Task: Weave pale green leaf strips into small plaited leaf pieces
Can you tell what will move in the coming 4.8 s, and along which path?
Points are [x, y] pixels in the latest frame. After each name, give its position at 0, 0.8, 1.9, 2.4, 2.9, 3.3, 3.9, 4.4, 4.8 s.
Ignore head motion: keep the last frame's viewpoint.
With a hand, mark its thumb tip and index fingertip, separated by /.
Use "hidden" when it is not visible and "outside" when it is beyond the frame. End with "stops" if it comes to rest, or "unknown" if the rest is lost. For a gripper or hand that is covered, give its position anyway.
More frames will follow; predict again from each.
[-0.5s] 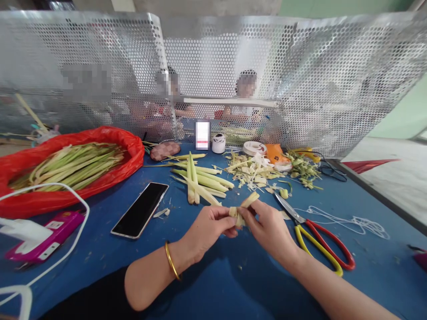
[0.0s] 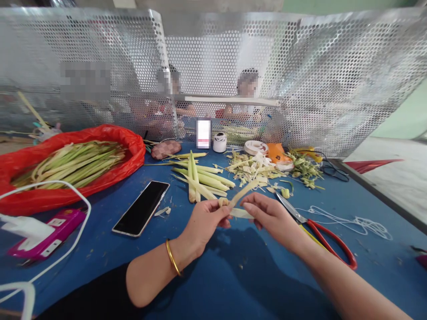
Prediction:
pale green plaited leaf strips: [229, 208] [234, 211] [236, 215] [236, 218] [245, 236] [246, 230] [237, 216] [239, 219] [221, 202]
left hand: [236, 207]/[235, 212] [241, 209]/[230, 212] [240, 217]/[234, 215] [240, 220]/[234, 208] [249, 247]/[244, 248] [253, 237]/[247, 249] [242, 212]/[246, 219] [243, 218]/[245, 226] [229, 196]/[231, 203]
right hand: [242, 203]/[242, 210] [247, 211]/[242, 213] [244, 217]/[251, 233] [238, 217]/[240, 216] [239, 210]/[243, 222] [243, 203]/[243, 212] [253, 190]/[252, 188] [248, 197]/[246, 201] [226, 226]/[226, 231]

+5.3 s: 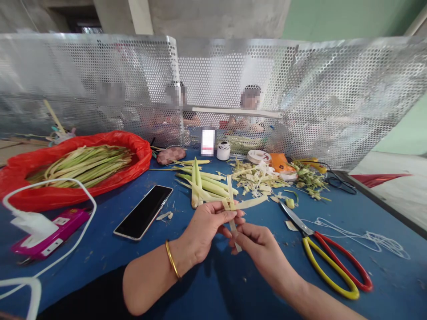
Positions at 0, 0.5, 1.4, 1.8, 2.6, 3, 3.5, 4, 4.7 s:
pale green plaited leaf strips: [231, 208] [227, 203] [233, 218] [234, 217] [237, 222] [245, 235] [246, 238] [240, 237] [250, 242]
left hand: [239, 212]/[241, 206] [233, 207]/[237, 208] [246, 221]/[242, 222] [245, 225]/[238, 220] [239, 209]/[243, 224] [251, 234]/[247, 243] [253, 239]/[247, 246] [251, 246]/[247, 264] [258, 237]/[252, 259]
right hand: [230, 230]/[233, 250] [226, 241]/[231, 264] [242, 214]/[244, 223] [245, 212]/[246, 221] [246, 205]/[242, 214] [245, 212]/[249, 221] [249, 207]/[250, 211] [235, 226]/[239, 234] [247, 209]/[244, 214]

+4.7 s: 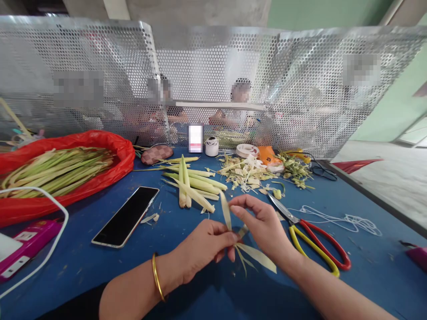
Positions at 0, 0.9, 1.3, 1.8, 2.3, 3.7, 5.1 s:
pale green plaited leaf strips: [236, 238] [221, 206] [225, 210] [221, 207] [224, 217] [227, 221] [231, 237]
left hand: [244, 233]/[239, 255] [226, 205]/[231, 209] [232, 214]/[235, 210] [228, 211]/[230, 211] [233, 217]/[230, 221] [235, 218]/[232, 229] [241, 246]/[236, 263]
right hand: [233, 205]/[231, 210] [229, 233]/[225, 238] [221, 226]/[224, 242] [228, 224]/[230, 232] [229, 217]/[230, 227] [228, 211]/[234, 224] [229, 219]/[236, 231]

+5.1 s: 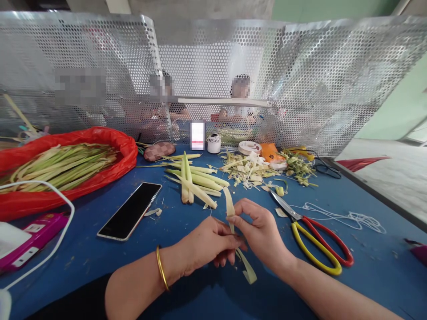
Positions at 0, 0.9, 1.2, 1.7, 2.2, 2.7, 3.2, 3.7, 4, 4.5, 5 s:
pale green plaited leaf strips: [233, 231] [223, 209] [224, 210] [229, 217] [231, 225] [221, 201] [222, 205] [224, 206] [224, 210] [232, 230] [233, 231]
left hand: [243, 241]/[238, 257] [226, 200]/[234, 211] [232, 209]/[231, 218] [236, 210]/[239, 224] [240, 225]/[240, 232] [229, 204]/[231, 199] [229, 206]/[230, 202] [230, 206]/[228, 205] [228, 209]/[228, 207] [237, 233]/[241, 240] [244, 236]/[242, 246]
right hand: [231, 214]/[238, 226] [231, 209]/[237, 223] [234, 214]/[241, 232] [231, 203]/[235, 219] [233, 206]/[239, 219] [221, 223]/[225, 233] [224, 228]/[227, 245] [232, 210]/[233, 219] [230, 219]/[233, 230] [230, 214]/[228, 217] [233, 214]/[231, 222]

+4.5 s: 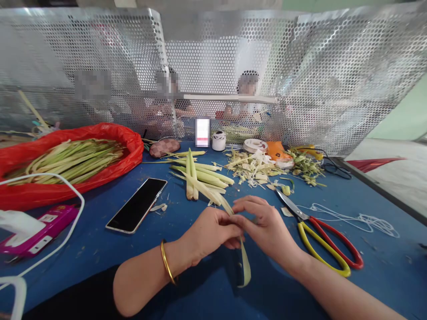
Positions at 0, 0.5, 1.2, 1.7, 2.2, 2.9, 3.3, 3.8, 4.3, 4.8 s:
pale green plaited leaf strips: [237, 227] [238, 228] [237, 220] [237, 218] [227, 201] [225, 199] [228, 205] [242, 215] [246, 227] [238, 225]
left hand: [242, 230]/[246, 237] [249, 233]/[247, 243] [246, 218]/[243, 225] [244, 217]/[244, 225] [229, 195]/[235, 201] [232, 198]/[233, 203] [233, 202]/[233, 206] [239, 218]/[243, 205] [232, 203]/[235, 201] [247, 226]/[244, 243]
right hand: [235, 211]/[233, 214] [238, 211]/[237, 219] [240, 200]/[245, 212] [242, 198]/[245, 208] [237, 208]/[244, 226] [240, 208]/[241, 207] [235, 211]/[240, 225] [245, 194]/[249, 207] [240, 203]/[242, 212] [238, 213]/[238, 222]

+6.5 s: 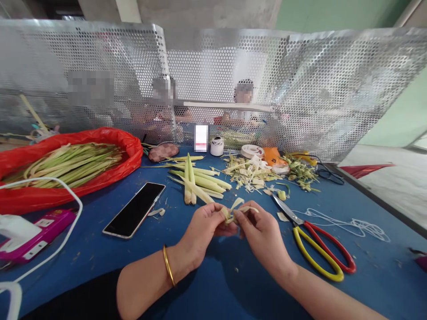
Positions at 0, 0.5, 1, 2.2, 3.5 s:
left hand: [233, 207]/[234, 217] [232, 210]/[235, 214] [235, 213]/[233, 211] [243, 223]/[240, 218] [236, 213]/[227, 214]

